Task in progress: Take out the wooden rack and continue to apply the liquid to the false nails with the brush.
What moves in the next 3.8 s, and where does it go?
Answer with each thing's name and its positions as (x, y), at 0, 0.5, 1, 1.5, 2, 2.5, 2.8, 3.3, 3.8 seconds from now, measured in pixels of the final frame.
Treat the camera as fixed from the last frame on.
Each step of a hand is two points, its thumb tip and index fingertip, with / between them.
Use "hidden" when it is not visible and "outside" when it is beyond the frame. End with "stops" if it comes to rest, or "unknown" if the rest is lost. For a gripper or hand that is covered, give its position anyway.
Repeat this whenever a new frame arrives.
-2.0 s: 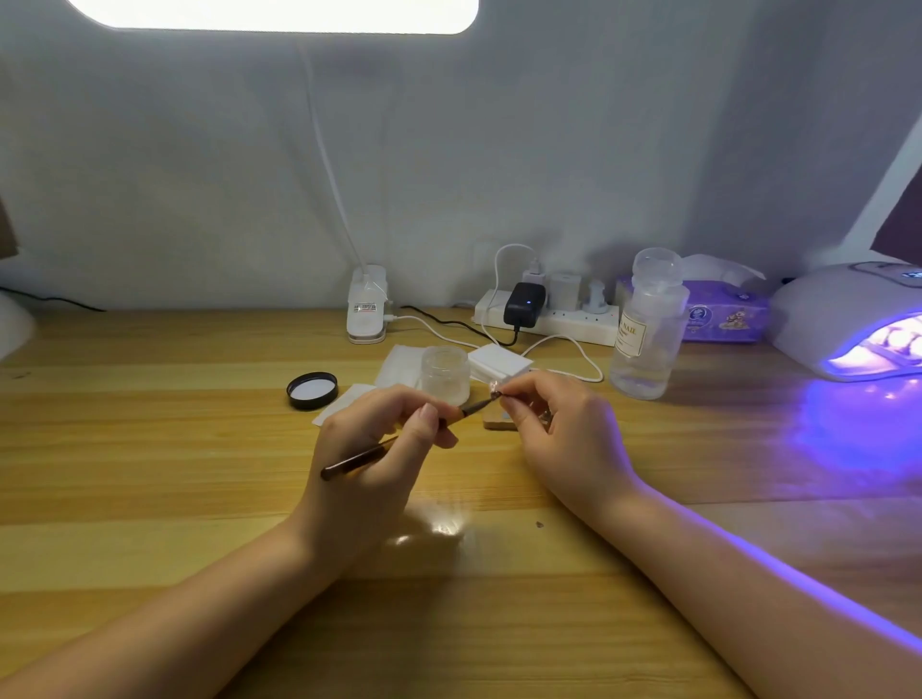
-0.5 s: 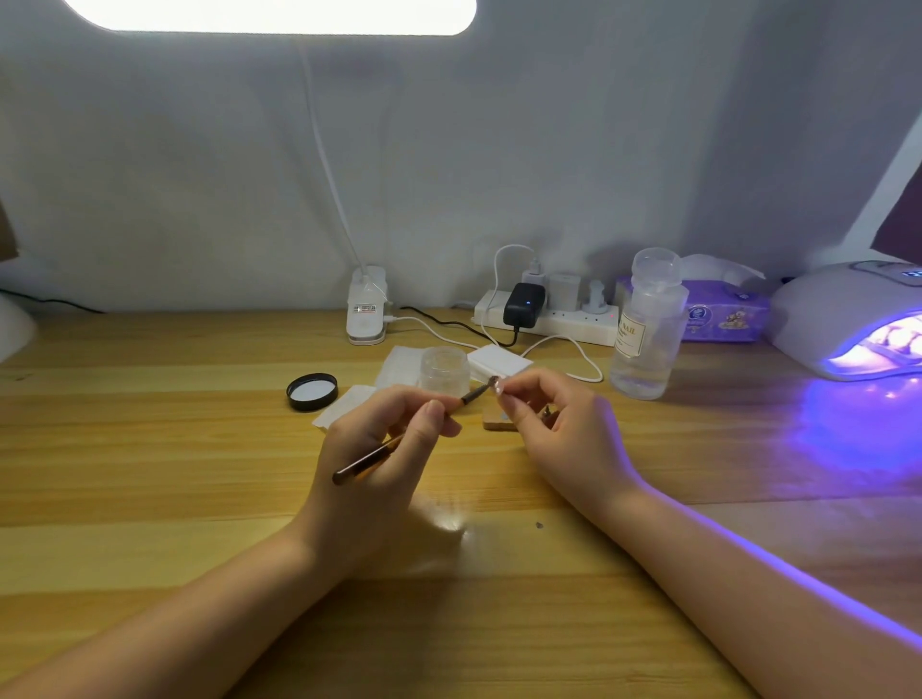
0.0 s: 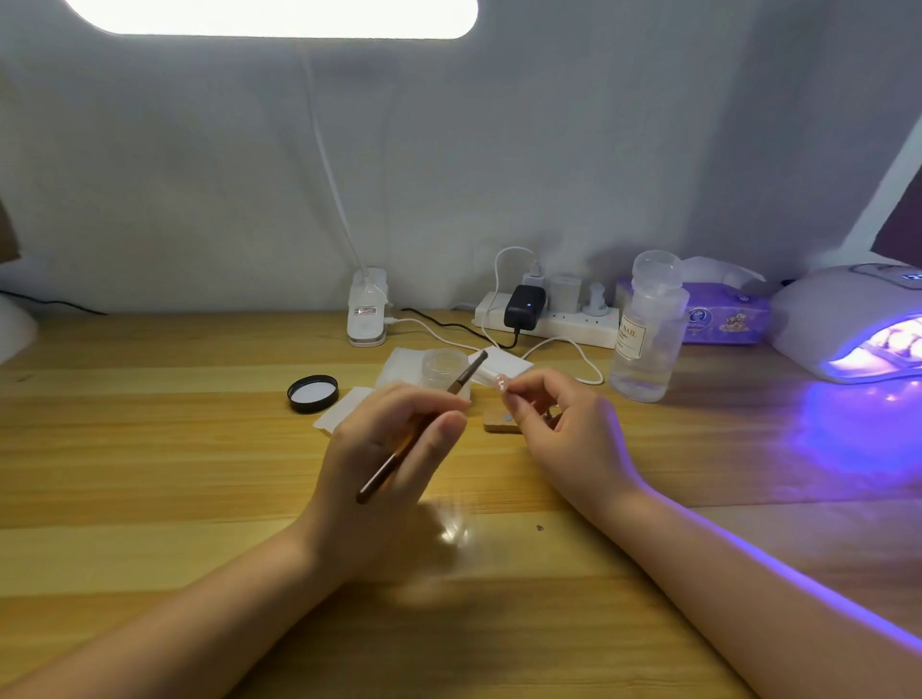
brown-handled nail brush: (422, 427) (427, 438) (419, 437) (411, 438) (417, 438) (409, 423) (414, 430) (411, 431) (418, 446)
left hand: (454, 415)/(470, 400) (448, 415)/(465, 394) (436, 410)/(458, 399) (426, 406)/(457, 403) (433, 409)/(466, 405) (420, 399)/(452, 391) (426, 407)/(459, 401) (425, 400)/(454, 395) (441, 415)/(466, 414)

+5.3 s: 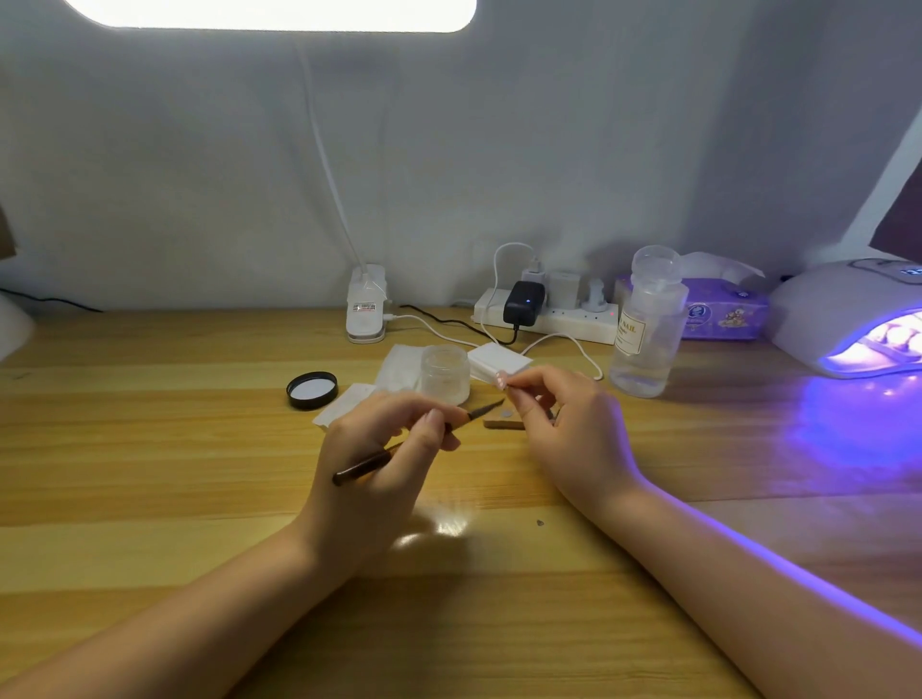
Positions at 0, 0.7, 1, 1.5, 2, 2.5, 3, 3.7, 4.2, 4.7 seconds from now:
brown-handled nail brush: (418, 441) (408, 425) (406, 424) (408, 425) (410, 427) (434, 441) (435, 449) (423, 428) (414, 418) (414, 416)
wooden nail rack: (516, 422) (516, 422) (516, 422) (516, 422) (516, 422) (516, 422) (516, 422) (516, 422) (516, 422) (534, 417)
pink false nail on a small metal stand: (503, 382) (502, 401) stops
pink false nail on a small metal stand: hidden hidden hidden (531, 399) (530, 399) (509, 384) (514, 382) (558, 338) (582, 369) (574, 371)
left hand: (439, 408)/(464, 405) (424, 397)/(447, 396) (422, 397)/(446, 394) (425, 398)/(446, 396) (433, 401)/(452, 399) (458, 419)/(470, 403) (457, 421)/(472, 413) (438, 405)/(458, 389) (435, 407)/(450, 385) (436, 405)/(447, 384)
right hand: (515, 391)/(505, 380) (500, 395)/(502, 408) (494, 404)/(513, 423) (526, 393)/(539, 414) (525, 395)/(528, 408) (513, 392)/(510, 383) (517, 390)/(512, 382) (555, 345)/(557, 346) (574, 375)/(585, 381) (570, 375)/(581, 387)

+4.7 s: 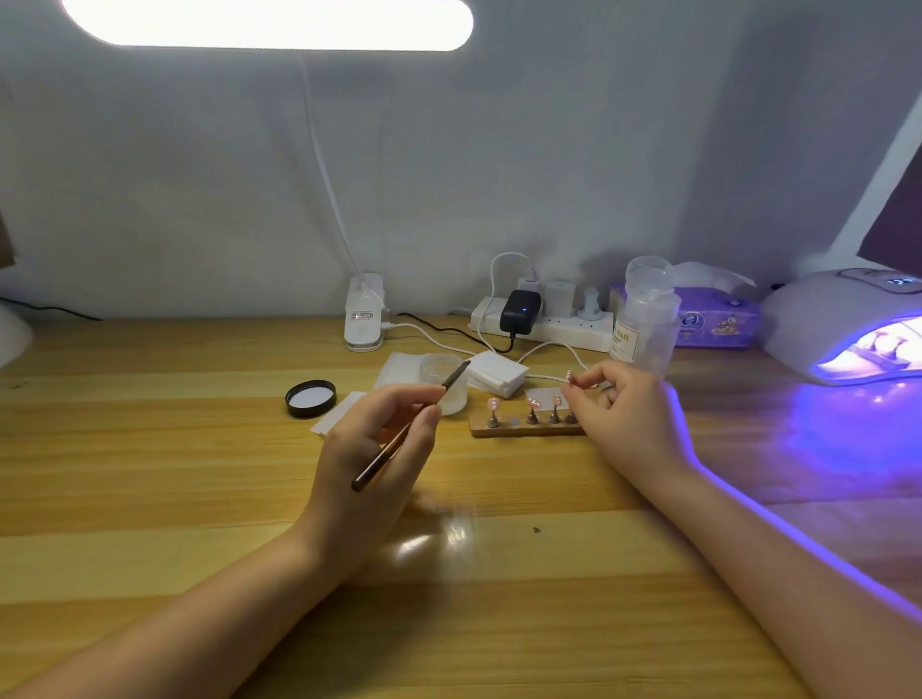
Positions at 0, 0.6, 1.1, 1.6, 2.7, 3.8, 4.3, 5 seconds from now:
brown-handled nail brush: (412, 425) (377, 332) (429, 324) (426, 331) (441, 442) (436, 452) (435, 455) (436, 444)
pink false nail on a small metal stand: (569, 379) (515, 397) (512, 408) (511, 409) (512, 398) stops
left hand: (434, 414)/(445, 393) (403, 325)/(410, 328) (440, 329)/(435, 342) (438, 332)/(439, 347) (477, 419)/(479, 405) (472, 430)/(480, 419) (472, 431)/(481, 419) (471, 425)/(480, 409)
right hand: (566, 383)/(576, 395) (514, 406)/(515, 411) (509, 415)/(513, 417) (509, 416)/(509, 417) (513, 404)/(510, 398) (516, 404)/(510, 392) stops

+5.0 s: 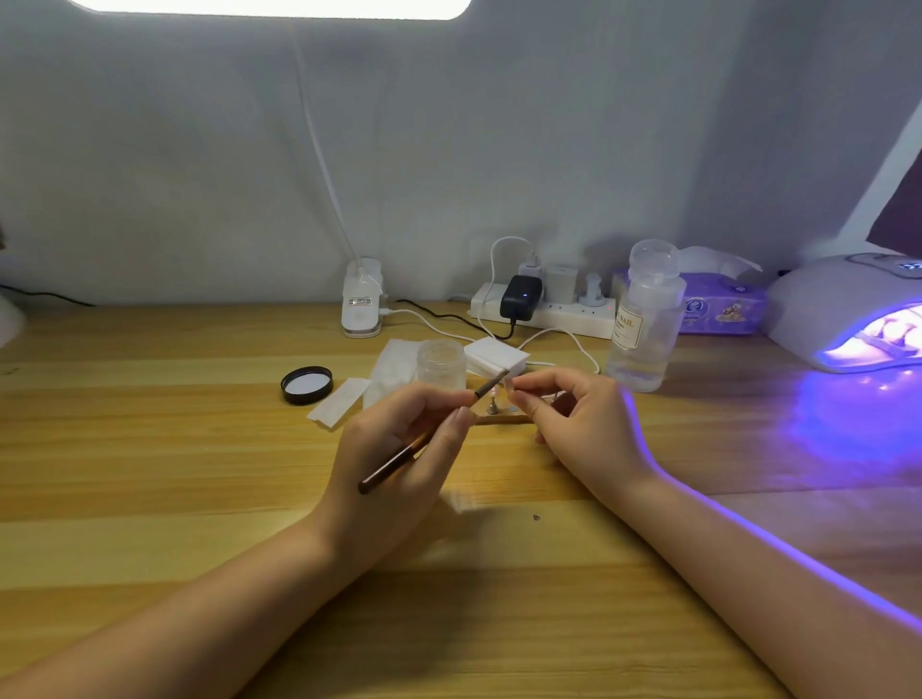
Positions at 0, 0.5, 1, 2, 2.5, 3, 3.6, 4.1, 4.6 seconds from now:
left hand: (469, 410)/(479, 394) (468, 411)/(475, 398) (469, 418)/(479, 400) (462, 410)/(474, 405) (451, 400)/(463, 387) (458, 406)/(469, 398) (460, 412)/(470, 407) (446, 406)/(459, 394) (459, 409)/(473, 398)
right hand: (509, 392)/(504, 377) (511, 393)/(505, 380) (512, 394)/(506, 383) (516, 390)/(509, 382) (507, 395)/(504, 389) (514, 392)/(506, 382) (524, 381)/(523, 378) (514, 390)/(511, 391) (512, 398)/(509, 401)

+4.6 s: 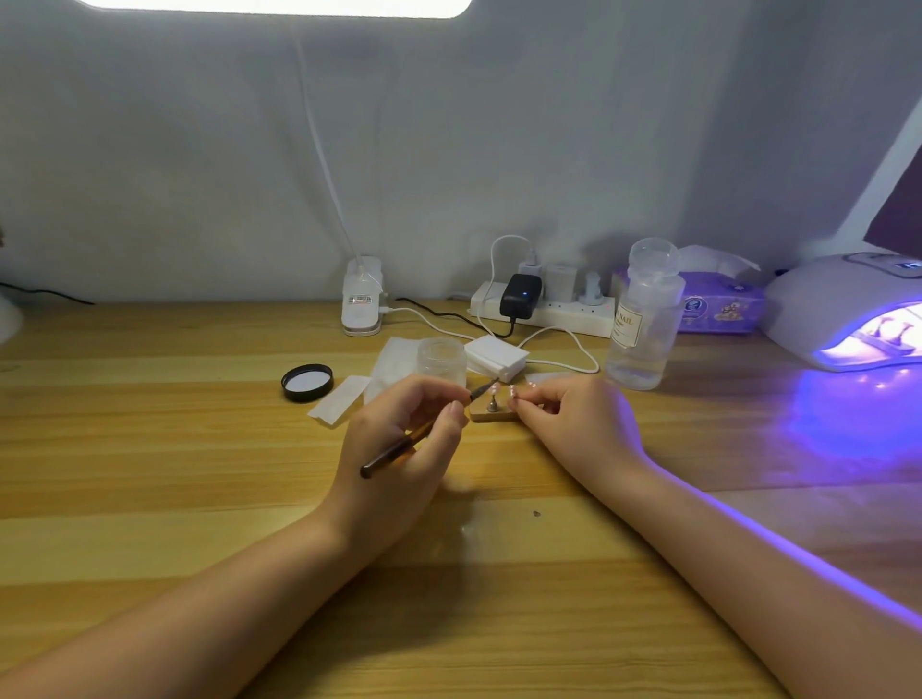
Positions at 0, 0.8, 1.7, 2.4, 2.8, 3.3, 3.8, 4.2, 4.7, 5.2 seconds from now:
brown-handled nail brush: (428, 428) (455, 417) (458, 419) (400, 290) (430, 302) (428, 315) (412, 287) (416, 279) (441, 411) (439, 418)
pink false nail on a small metal stand: (511, 395) (515, 393) (511, 401) (518, 385) (512, 390) (514, 387) (514, 385) (516, 379) stops
left hand: (461, 406)/(474, 395) (494, 435)/(488, 384) (514, 443)/(499, 388) (421, 292)/(432, 298) (438, 304)/(435, 319) (439, 319)/(436, 332) (417, 277)/(420, 303) (434, 271)/(442, 279) (474, 391)/(474, 388) (473, 399)/(478, 399)

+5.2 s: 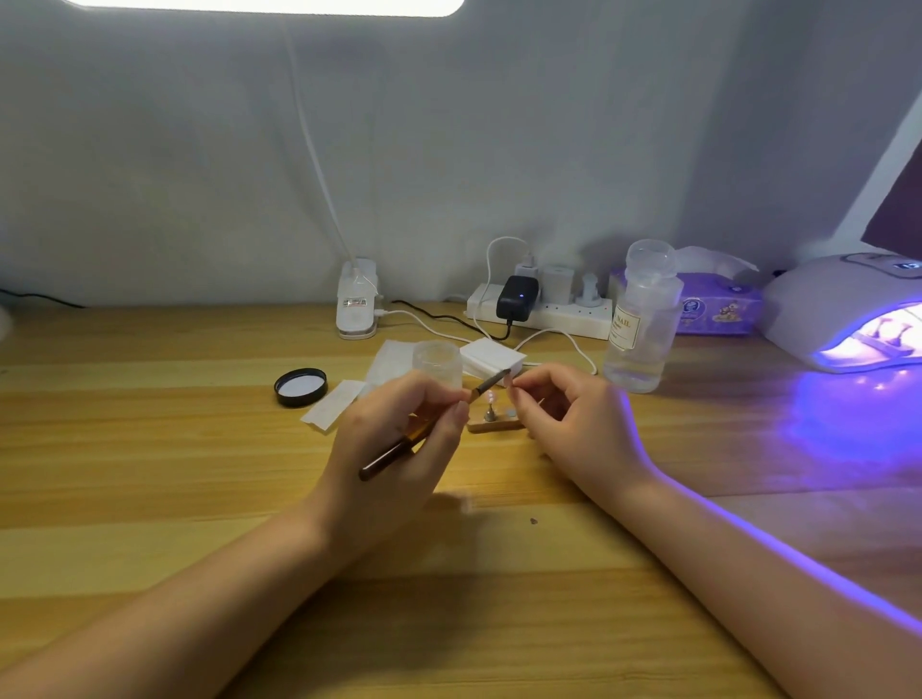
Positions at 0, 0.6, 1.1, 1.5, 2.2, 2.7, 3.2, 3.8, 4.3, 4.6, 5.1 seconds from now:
brown-handled nail brush: (434, 424) (434, 426) (428, 421) (427, 416) (433, 436) (427, 435) (424, 434) (408, 422) (416, 428) (410, 426) (409, 425)
pink false nail on a small metal stand: (510, 379) (511, 381) (510, 380) (509, 381) (510, 381) (509, 381) (512, 380) (517, 378) (509, 400) stops
left hand: (468, 404)/(473, 405) (470, 409)/(479, 407) (459, 401)/(468, 399) (461, 396)/(465, 392) (469, 415)/(475, 413) (460, 411)/(472, 409) (455, 405)/(466, 406) (436, 395)/(447, 398) stops
right hand: (513, 392)/(506, 388) (517, 391)/(509, 386) (516, 391)/(509, 382) (517, 388)/(508, 379) (516, 390)/(510, 383) (517, 389)/(509, 380) (518, 388)/(510, 378) (516, 388)/(515, 386) (501, 407)/(507, 413) (521, 408)/(535, 418) (529, 401)/(530, 401)

